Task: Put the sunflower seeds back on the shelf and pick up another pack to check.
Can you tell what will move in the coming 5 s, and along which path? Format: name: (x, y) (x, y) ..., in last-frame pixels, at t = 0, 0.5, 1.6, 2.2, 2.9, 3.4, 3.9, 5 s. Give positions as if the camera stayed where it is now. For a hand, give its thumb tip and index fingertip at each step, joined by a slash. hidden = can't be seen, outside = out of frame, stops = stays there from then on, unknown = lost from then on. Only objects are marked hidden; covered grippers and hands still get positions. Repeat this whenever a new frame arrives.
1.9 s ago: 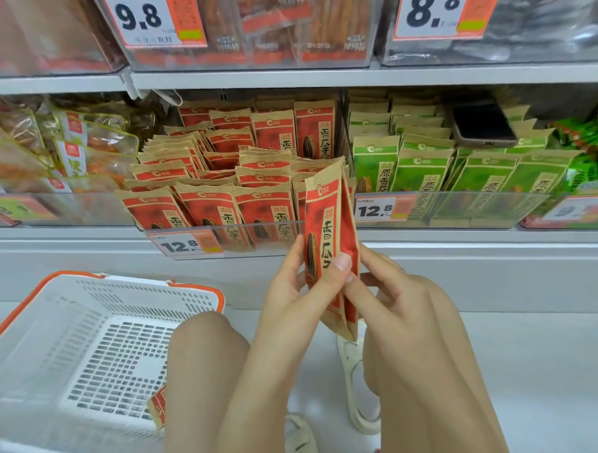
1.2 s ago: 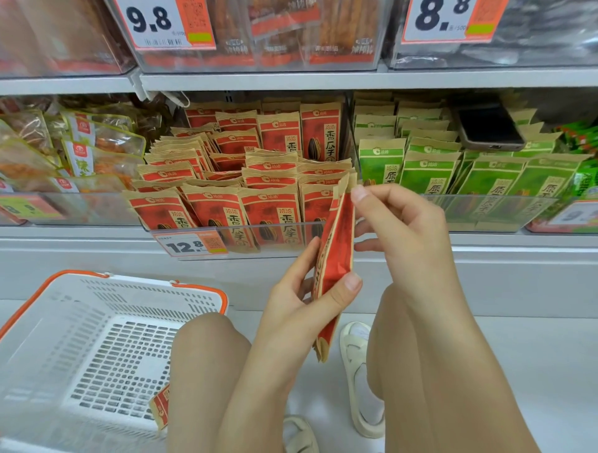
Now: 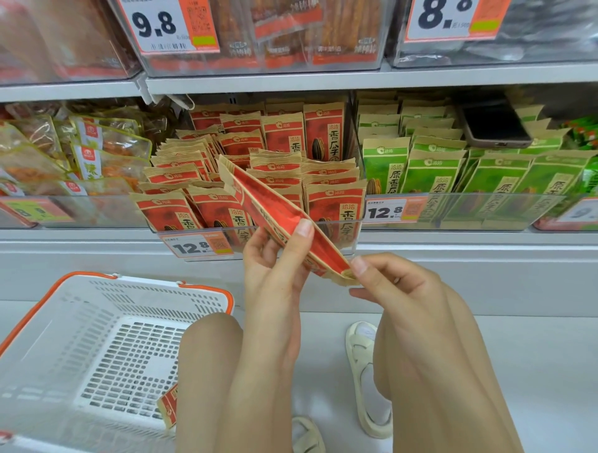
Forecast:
red sunflower seed pack: (288, 222) (291, 226) (317, 230) (336, 250) (280, 221) (282, 234) (277, 237) (297, 216)
left hand: (309, 230)/(285, 214) (311, 236)/(287, 218) (335, 249)/(320, 240) (356, 280)/(330, 267) (312, 215)/(274, 223) (311, 234)/(255, 221) (311, 229)/(254, 223) (344, 223)/(308, 201)
right hand: (347, 262)/(342, 273) (351, 256)/(345, 269) (358, 265)/(347, 265) (345, 189)/(344, 191) (343, 273)/(331, 272) (338, 285)/(329, 289) (333, 280)/(330, 285) (351, 278)/(353, 266)

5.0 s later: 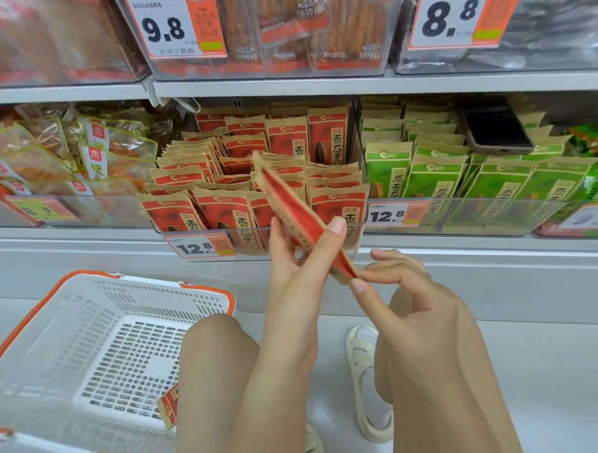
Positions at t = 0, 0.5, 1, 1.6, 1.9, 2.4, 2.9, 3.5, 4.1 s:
red sunflower seed pack: (305, 220) (313, 224) (378, 93) (337, 124) (328, 151) (333, 143) (328, 132) stops
red sunflower seed pack: hidden hidden hidden hidden hidden hidden (324, 157) (334, 142) (334, 154)
left hand: (347, 227)/(311, 204) (329, 246)/(314, 217) (299, 149)/(299, 129) (318, 157)/(311, 153) (315, 158)/(311, 156) (311, 161)/(310, 159) (312, 161)/(309, 158) (309, 153)/(302, 127) (326, 162)/(330, 124)
right hand: (354, 281)/(355, 269) (363, 211)/(367, 185) (428, 53)/(411, 87) (355, 113)/(346, 104) (336, 137)/(338, 138) (336, 117)/(354, 113) (334, 158)/(337, 142) (350, 122)/(343, 118) (357, 157)/(351, 163)

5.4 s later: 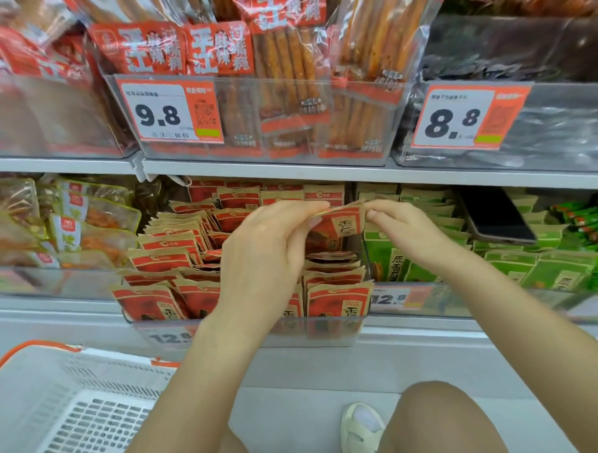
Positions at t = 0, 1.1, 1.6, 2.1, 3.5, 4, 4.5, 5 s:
red sunflower seed pack: (335, 224) (351, 359) (345, 360) (345, 375) (299, 346) (298, 360) (292, 353) (328, 366)
left hand: (307, 215)/(323, 196) (344, 397)/(350, 359) (335, 410)/(343, 364) (379, 436)/(351, 357) (337, 406)/(295, 329) (337, 419)/(288, 334) (353, 400)/(271, 341) (328, 390)/(315, 365)
right hand: (366, 207)/(345, 209) (389, 380)/(356, 373) (383, 388)/(358, 376) (354, 401)/(351, 358) (378, 418)/(354, 405) (384, 442)/outside (348, 433)/(359, 422) (390, 426)/(364, 412)

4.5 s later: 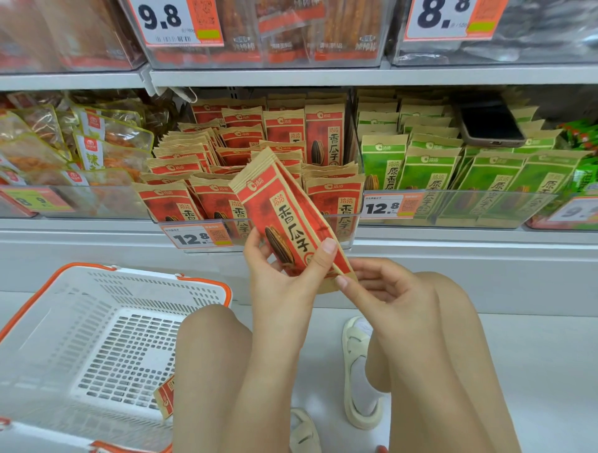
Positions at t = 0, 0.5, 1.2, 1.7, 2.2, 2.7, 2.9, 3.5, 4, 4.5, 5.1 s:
red sunflower seed pack: (291, 219) (320, 230) (336, 258) (341, 257) (291, 231) (292, 234) (294, 236) (312, 228) (269, 208) (358, 162) (335, 104)
left hand: (338, 243)/(273, 214) (317, 229)/(308, 221) (347, 267)/(324, 244) (347, 265)/(333, 257) (316, 225)/(280, 234) (314, 227)/(278, 236) (307, 239)/(279, 239) (291, 240)/(268, 217) (313, 225)/(290, 205) (346, 190)/(347, 156) (293, 154)/(285, 144)
right hand: (335, 277)/(343, 261) (370, 273)/(351, 269) (340, 193)/(340, 190) (351, 195)/(344, 197) (345, 277)/(332, 277) (342, 279)/(332, 273) (343, 282)/(333, 275) (364, 280)/(350, 269) (333, 270)/(320, 261) (376, 114)/(367, 129) (364, 99)/(354, 88)

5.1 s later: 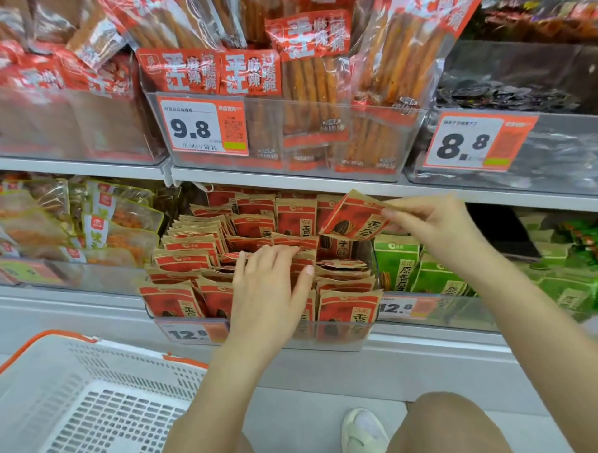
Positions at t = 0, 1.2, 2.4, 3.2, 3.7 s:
red sunflower seed pack: (355, 219) (334, 222) (364, 288) stops
red sunflower seed pack: (342, 265) (342, 265) (379, 313) (365, 364) (368, 403)
left hand: (308, 262)/(299, 245) (303, 268)/(299, 253) (361, 320)/(357, 291) (391, 403)/(340, 341) outside/(355, 341)
right hand: (383, 213)/(373, 201) (344, 227)/(351, 221) (419, 250)/(419, 250) (399, 323)/(381, 328) (380, 309)/(368, 329)

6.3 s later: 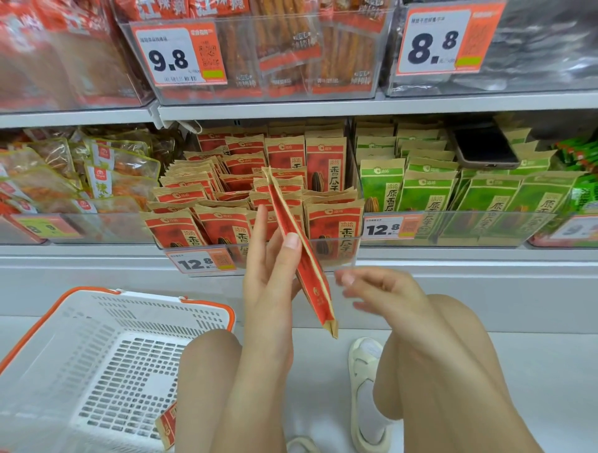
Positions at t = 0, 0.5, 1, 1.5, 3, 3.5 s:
red sunflower seed pack: (301, 252) (332, 268) (336, 273) (287, 243) (341, 220) (304, 247)
left hand: (305, 234)/(274, 198) (338, 263)/(322, 237) (337, 263)/(326, 254) (289, 241)/(266, 242) (353, 259)/(331, 215) (332, 246)/(323, 229)
right hand: (341, 274)/(333, 275) (330, 211)/(327, 211) (343, 209)/(335, 212) (340, 293)/(335, 293) (347, 268)/(352, 238) (331, 286)/(332, 251)

